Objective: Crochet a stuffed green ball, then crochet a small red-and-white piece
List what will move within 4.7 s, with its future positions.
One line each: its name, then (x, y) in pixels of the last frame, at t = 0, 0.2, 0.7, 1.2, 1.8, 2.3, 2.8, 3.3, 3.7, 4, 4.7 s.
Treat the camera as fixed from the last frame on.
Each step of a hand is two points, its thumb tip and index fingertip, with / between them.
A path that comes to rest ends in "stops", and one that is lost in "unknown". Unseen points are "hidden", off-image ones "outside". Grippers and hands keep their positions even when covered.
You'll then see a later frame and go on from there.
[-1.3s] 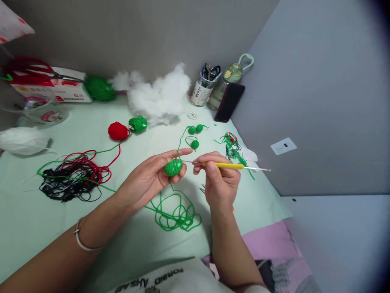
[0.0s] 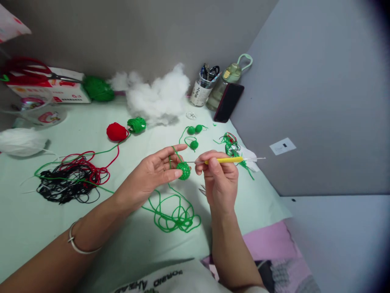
yellow-handled crochet hook: (224, 160) (224, 161) (218, 165) (220, 158) (212, 185) (225, 174) (199, 195) (227, 161) (220, 165) (221, 159) (200, 193)
green crocheted ball: (183, 171) (184, 172) (185, 173) (180, 172) (178, 169) (175, 166) (175, 169) (176, 169) (180, 174) (178, 175) (174, 172)
left hand: (184, 172)/(187, 146) (185, 170)/(186, 145) (189, 176)/(191, 148) (190, 177)/(187, 147) (188, 171)/(184, 147) (185, 169)/(186, 146) (188, 169)/(188, 147) (177, 160)/(191, 152) (190, 181)/(190, 149) (189, 182)/(191, 151) (183, 174)/(186, 148)
right hand: (210, 157)/(204, 160) (209, 158)/(203, 160) (201, 161)/(194, 163) (207, 156)/(197, 161) (190, 174)/(179, 169) (204, 166)/(197, 163) (190, 171)/(182, 165) (215, 158)/(208, 159) (200, 163)/(193, 164) (209, 158)/(199, 164) (184, 177)/(173, 172)

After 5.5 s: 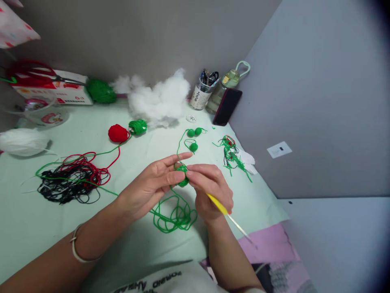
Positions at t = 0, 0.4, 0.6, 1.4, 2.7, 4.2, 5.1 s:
yellow-handled crochet hook: (216, 203) (225, 181) (226, 168) (220, 167) (223, 164) (217, 162) (222, 167)
green crocheted ball: (182, 176) (178, 172) (175, 170) (183, 174) (183, 173) (183, 172) (178, 168)
left hand: (189, 172)/(192, 154) (184, 169)/(187, 148) (182, 169)/(187, 150) (186, 169)/(189, 149) (187, 169)/(193, 154) (188, 169)/(193, 155) (181, 160)/(185, 163)
right hand: (189, 180)/(184, 173) (205, 173)/(196, 170) (212, 164)/(203, 165) (202, 164)/(195, 164) (209, 161)/(200, 163) (201, 161)/(194, 160) (204, 161)/(195, 162)

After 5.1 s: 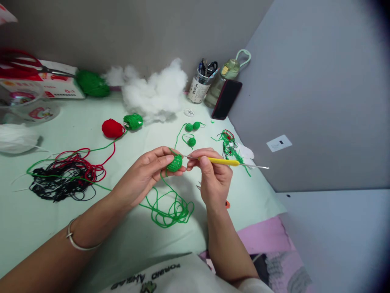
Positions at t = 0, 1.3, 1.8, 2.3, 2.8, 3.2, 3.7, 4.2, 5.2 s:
yellow-handled crochet hook: (220, 161) (217, 162) (214, 162) (218, 158) (216, 167) (220, 162) (223, 165) (221, 167) (217, 178)
green crocheted ball: (174, 164) (181, 169) (175, 167) (175, 169) (178, 166) (179, 166) (174, 162) (171, 162) (178, 165)
left hand: (178, 155)/(182, 158) (188, 172)/(188, 148) (188, 174)/(183, 140) (187, 174)/(184, 143) (187, 171)/(186, 146) (187, 171)/(187, 149) (183, 167)/(183, 147) (180, 166)/(183, 149) (182, 163)/(189, 149)
right hand: (202, 156)/(192, 157) (196, 160)/(187, 160) (195, 159)/(188, 160) (200, 157)/(191, 162) (196, 159)/(187, 158) (200, 158)/(191, 157) (205, 160)/(194, 163) (200, 163)/(188, 164) (194, 167)/(188, 161)

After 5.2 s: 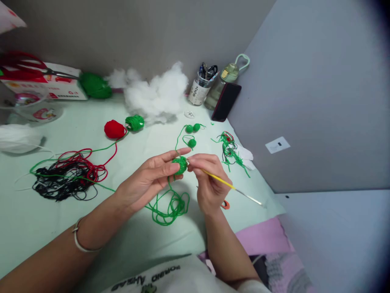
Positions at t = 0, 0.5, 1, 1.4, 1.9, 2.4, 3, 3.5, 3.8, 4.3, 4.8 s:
yellow-handled crochet hook: (217, 178) (221, 159) (215, 165) (216, 156) (214, 164) (217, 164) (214, 167) (211, 161) (198, 187) (211, 166) (220, 164)
green crocheted ball: (179, 165) (172, 163) (169, 158) (168, 160) (181, 166) (182, 167) (180, 164) (176, 162) (178, 170) (181, 170) (169, 169)
left hand: (183, 163)/(190, 150) (178, 163)/(184, 148) (179, 159)/(180, 146) (180, 160)/(183, 149) (186, 168)/(191, 155) (186, 164)/(187, 146) (186, 165)/(180, 140) (178, 154)/(185, 147) (183, 160)/(187, 147) (184, 164)/(188, 145) (179, 160)/(185, 149)
right hand: (195, 167)/(189, 162) (206, 155)/(200, 158) (196, 159)/(189, 160) (201, 154)/(194, 158) (194, 159)/(187, 158) (198, 158)/(190, 158) (194, 160)/(187, 158) (192, 155)/(186, 155) (187, 165)/(179, 159) (193, 159)/(186, 157) (199, 160)/(190, 159)

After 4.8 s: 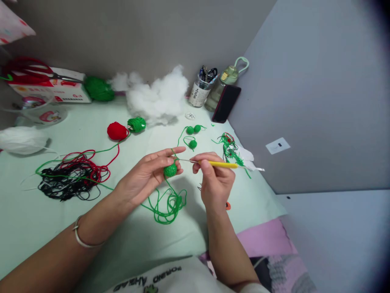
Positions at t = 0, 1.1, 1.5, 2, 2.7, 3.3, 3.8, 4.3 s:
yellow-handled crochet hook: (220, 164) (209, 166) (218, 157) (213, 162) (195, 185) (218, 160) stops
green crocheted ball: (170, 169) (180, 177) (174, 178) (179, 179) (178, 179) (174, 181) (170, 178) (170, 179)
left hand: (180, 161)/(186, 150) (185, 163)/(183, 144) (182, 162)/(185, 149) (185, 163)/(185, 147) (185, 164)/(184, 146) (185, 163)/(186, 149) (182, 161)/(180, 156) (183, 162)/(179, 159)
right hand: (200, 160)/(191, 160) (192, 160)/(184, 160) (202, 156)/(194, 159) (197, 158)/(190, 159) (184, 168)/(176, 164) (201, 157)/(195, 158) (204, 158)/(197, 159) (200, 158)/(193, 160)

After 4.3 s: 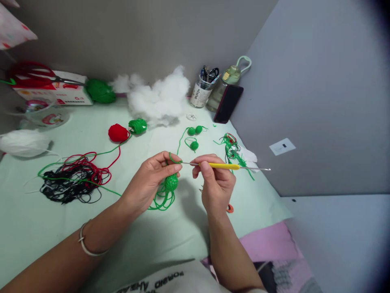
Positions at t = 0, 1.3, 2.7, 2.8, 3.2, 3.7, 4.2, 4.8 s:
yellow-handled crochet hook: (222, 166) (225, 165) (203, 158) (185, 137) (131, 124) (126, 108) (134, 112) (175, 148)
green crocheted ball: (171, 182) (169, 181) (165, 180) (156, 166) (133, 158) (127, 156) (126, 151) (142, 164)
orange thread snips: (229, 208) (229, 208) (229, 208) (229, 208) (210, 192) (183, 198) (175, 169) (170, 169)
loose green working yarn: (163, 199) (163, 199) (163, 199) (157, 191) (147, 179) (156, 186) (153, 177) (153, 177)
left hand: (185, 165)/(180, 162) (184, 164)/(187, 151) (177, 156)/(173, 162) (162, 144)/(160, 149) (133, 130)/(131, 142) (128, 124)/(122, 135) (125, 121)/(120, 132) (153, 146)/(151, 148)
right hand: (202, 161)/(194, 163) (204, 163)/(196, 162) (193, 173)/(189, 164) (200, 184)/(196, 172) (203, 188)/(198, 187) (163, 183)/(171, 185) (165, 169)/(162, 157) (167, 172)/(170, 141)

